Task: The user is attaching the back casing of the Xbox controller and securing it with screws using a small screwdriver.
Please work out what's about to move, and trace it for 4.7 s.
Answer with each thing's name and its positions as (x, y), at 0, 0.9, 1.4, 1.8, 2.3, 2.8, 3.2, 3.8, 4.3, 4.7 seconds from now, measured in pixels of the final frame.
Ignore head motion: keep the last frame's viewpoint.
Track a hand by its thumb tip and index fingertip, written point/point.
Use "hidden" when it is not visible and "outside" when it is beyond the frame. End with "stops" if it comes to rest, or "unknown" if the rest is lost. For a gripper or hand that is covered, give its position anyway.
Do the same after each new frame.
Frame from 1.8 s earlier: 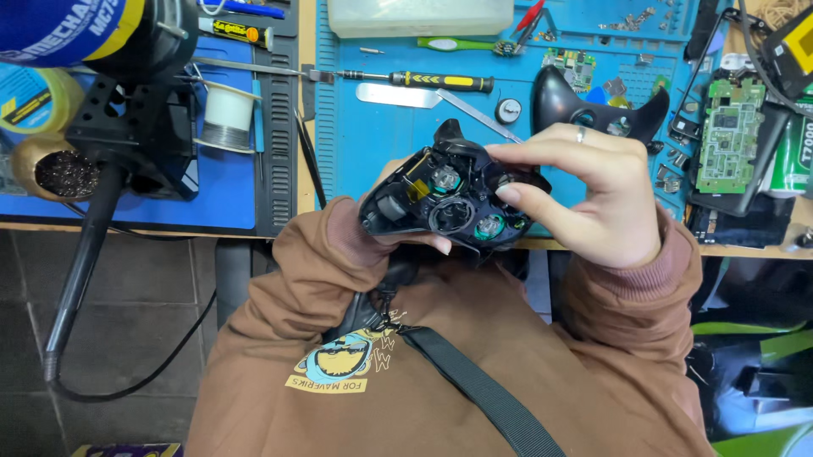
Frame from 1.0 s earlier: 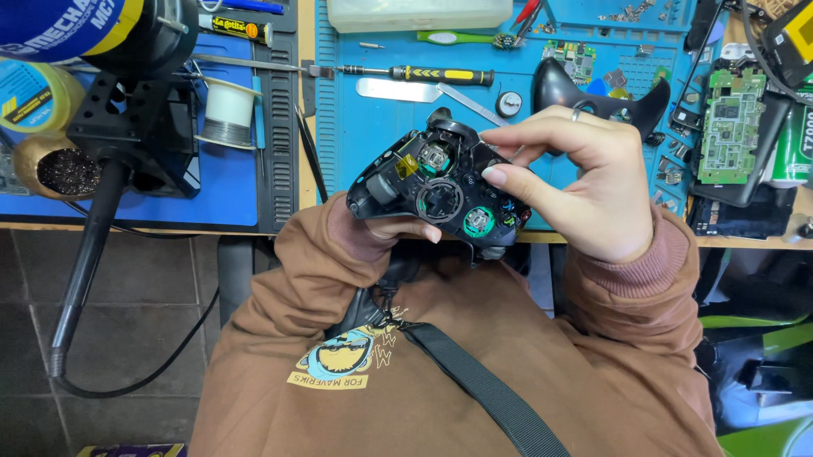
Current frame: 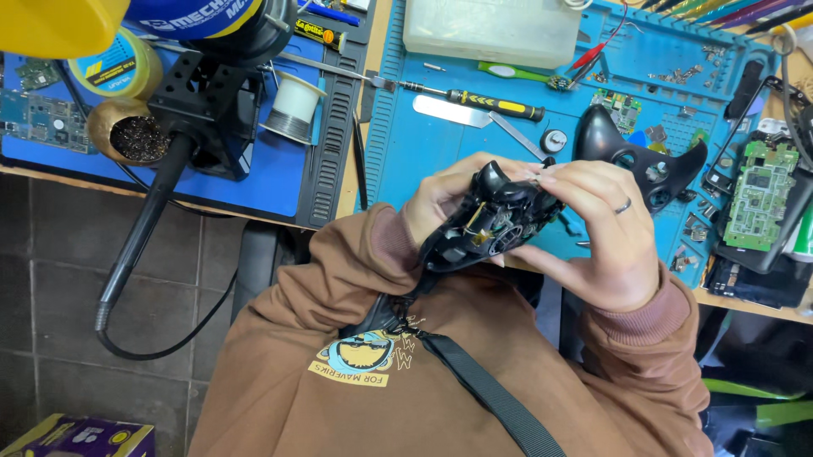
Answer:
black Xbox controller without faceplate: (493, 222) (521, 248) (536, 261) (538, 261) (541, 273) (540, 281) (543, 307) (535, 295) (517, 272) (497, 238)
left hand: (508, 269)/(524, 186) (529, 259)/(546, 218) (525, 270)/(560, 254) (525, 273)/(550, 265) (511, 285)/(544, 303) (522, 295)/(531, 331) (524, 376)/(527, 377) (524, 308)/(517, 345) (500, 290)/(511, 266) (488, 271)/(480, 179)
right hand: (504, 257)/(546, 186) (521, 237)/(562, 206) (536, 245)/(563, 220) (526, 259)/(568, 226) (536, 260)/(568, 244) (557, 291)/(575, 269) (575, 307)/(581, 306) (548, 308)/(566, 283) (521, 299)/(558, 242) (506, 283)/(582, 171)

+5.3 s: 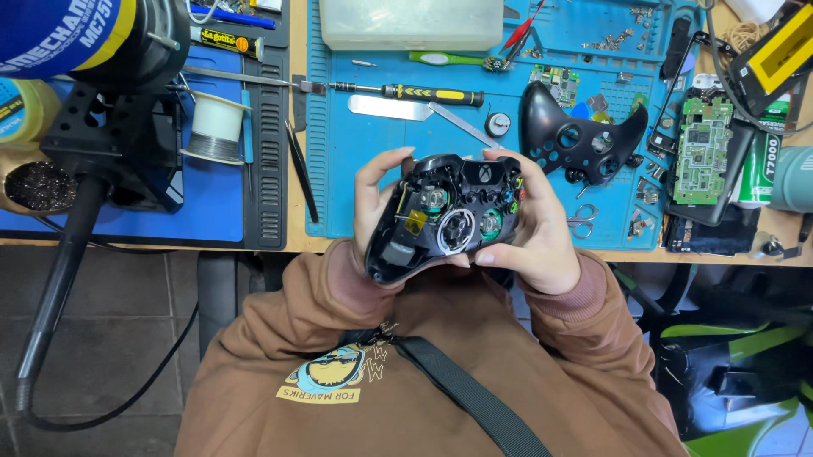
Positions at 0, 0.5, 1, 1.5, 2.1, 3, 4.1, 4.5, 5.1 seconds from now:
black Xbox controller without faceplate: (447, 213) (465, 189) (473, 202) (486, 285) (477, 300) (479, 303) (492, 294) (494, 272) (491, 260)
left hand: (444, 270)/(406, 160) (419, 194)/(432, 143) (419, 218)/(420, 137) (423, 305)/(458, 237) (451, 347)/(456, 283) (439, 335)/(457, 290) (470, 318)/(483, 319) (472, 290)/(486, 295) (476, 293)/(489, 289)
right hand: (482, 258)/(504, 153) (532, 207)/(520, 139) (530, 233)/(552, 145) (567, 303)/(564, 294) (536, 299)/(522, 283) (538, 310)/(518, 299) (553, 326)/(536, 323) (551, 318)/(532, 310) (557, 324)/(530, 296)

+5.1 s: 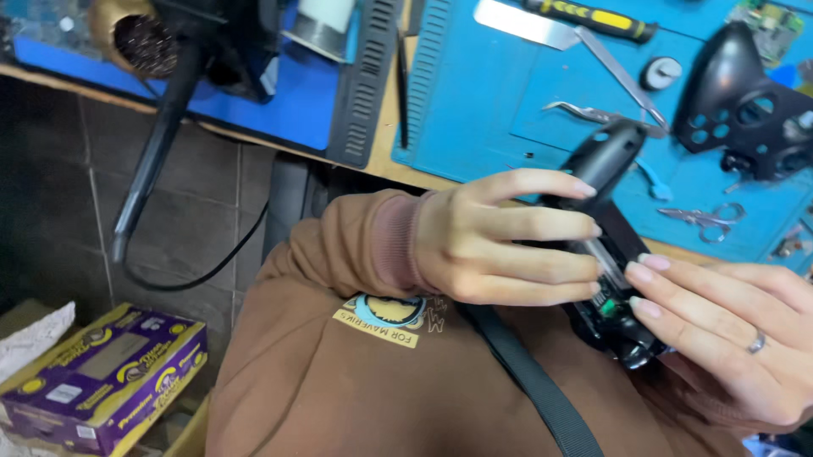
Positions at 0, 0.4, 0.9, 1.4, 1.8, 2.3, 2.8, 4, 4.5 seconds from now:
black Xbox controller without faceplate: (607, 254) (587, 282) (605, 257) (593, 248) (590, 257) (583, 258) (618, 218) (575, 164) (570, 161)
left hand: (587, 292)/(599, 290) (533, 317)/(569, 291) (543, 277)/(562, 251) (551, 278)/(558, 261) (548, 277)/(564, 285) (542, 296)/(564, 250) (524, 247)/(549, 173) (514, 160)/(523, 164) (509, 162)/(517, 163)
right hand: (664, 351)/(637, 308) (641, 346)/(632, 290) (646, 317)/(639, 262) (626, 311)/(623, 270) (658, 344)/(624, 316) (653, 342)/(627, 324) (698, 284)/(682, 234) (649, 205)/(604, 180) (645, 198)/(601, 178)

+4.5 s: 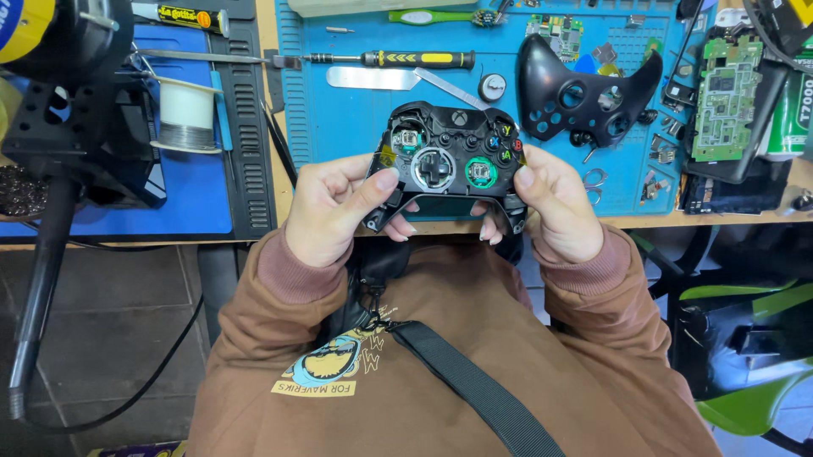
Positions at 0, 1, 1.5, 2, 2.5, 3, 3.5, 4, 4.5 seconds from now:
black Xbox controller without faceplate: (451, 163) (445, 163) (443, 165) (450, 171) (464, 190) (464, 185) (462, 189) (472, 250) (471, 250)
left hand: (397, 180)/(409, 177) (389, 167)/(405, 189) (386, 166)/(402, 192) (389, 180)/(405, 194) (407, 217)/(416, 197) (396, 198)/(416, 181) (406, 207)/(416, 173) (423, 250)/(444, 257) (393, 240)/(417, 249)
right hand: (520, 175)/(486, 168) (523, 189)/(486, 171) (532, 193)/(482, 168) (524, 195)/(486, 166) (532, 204)/(502, 165) (537, 199)/(503, 164) (525, 221)/(512, 184) (554, 253)/(524, 255) (552, 256)/(523, 267)

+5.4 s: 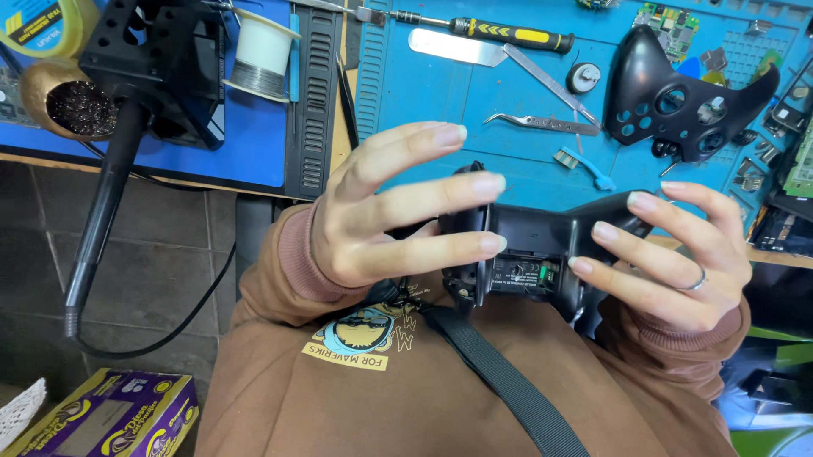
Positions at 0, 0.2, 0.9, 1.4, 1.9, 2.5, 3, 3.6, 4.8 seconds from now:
black Xbox controller without faceplate: (526, 251) (535, 266) (545, 247) (545, 265) (546, 279) (543, 282) (535, 277) (517, 263) (495, 277)
left hand: (445, 233)/(498, 237) (468, 259)/(499, 258) (481, 269)/(499, 219) (475, 268)/(503, 258) (457, 263)/(497, 296) (462, 286)/(496, 287) (454, 267)/(483, 270) (443, 236)/(455, 189) (446, 236)/(445, 200)
right hand: (619, 261)/(577, 264) (598, 276)/(578, 251) (596, 279)/(615, 239) (597, 273)/(611, 265) (616, 292)/(619, 313) (650, 326)/(648, 323) (622, 299)/(622, 296) (563, 349)/(565, 275) (532, 347)/(510, 308)

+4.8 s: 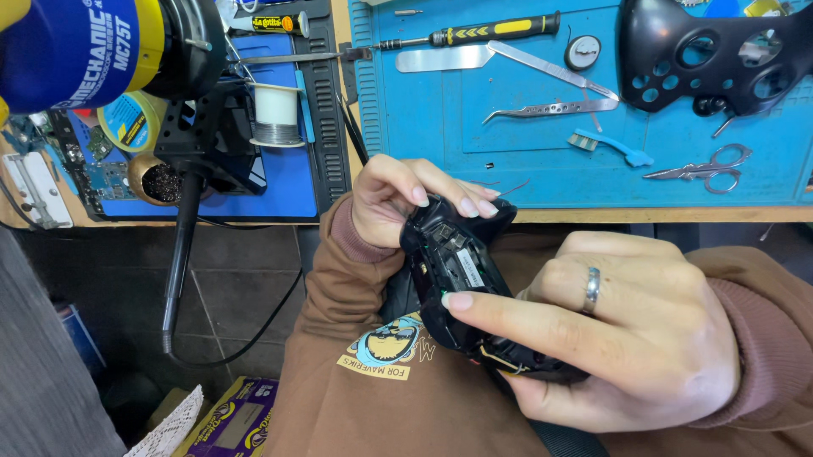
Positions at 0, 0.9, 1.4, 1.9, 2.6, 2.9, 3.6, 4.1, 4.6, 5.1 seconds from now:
black Xbox controller without faceplate: (467, 279) (461, 280) (480, 300) (487, 311) (490, 322) (494, 325) (491, 334) (490, 335) (489, 335) (502, 128)
left hand: (430, 242)/(419, 209) (424, 245)/(408, 213) (408, 318)/(416, 324) (412, 341)/(431, 360) (399, 326)/(432, 361) (406, 341)/(435, 367) (394, 381)/(449, 405) (388, 384)/(445, 400) (408, 391)/(442, 395) (411, 208)/(387, 96)
right hand: (499, 348)/(464, 310) (492, 355)/(469, 313) (611, 317)/(601, 318) (625, 342)/(615, 333) (646, 355)/(626, 343) (630, 342)/(629, 333) (616, 343)/(624, 342) (619, 344)/(619, 334) (612, 341)/(619, 333) (579, 205)/(593, 173)

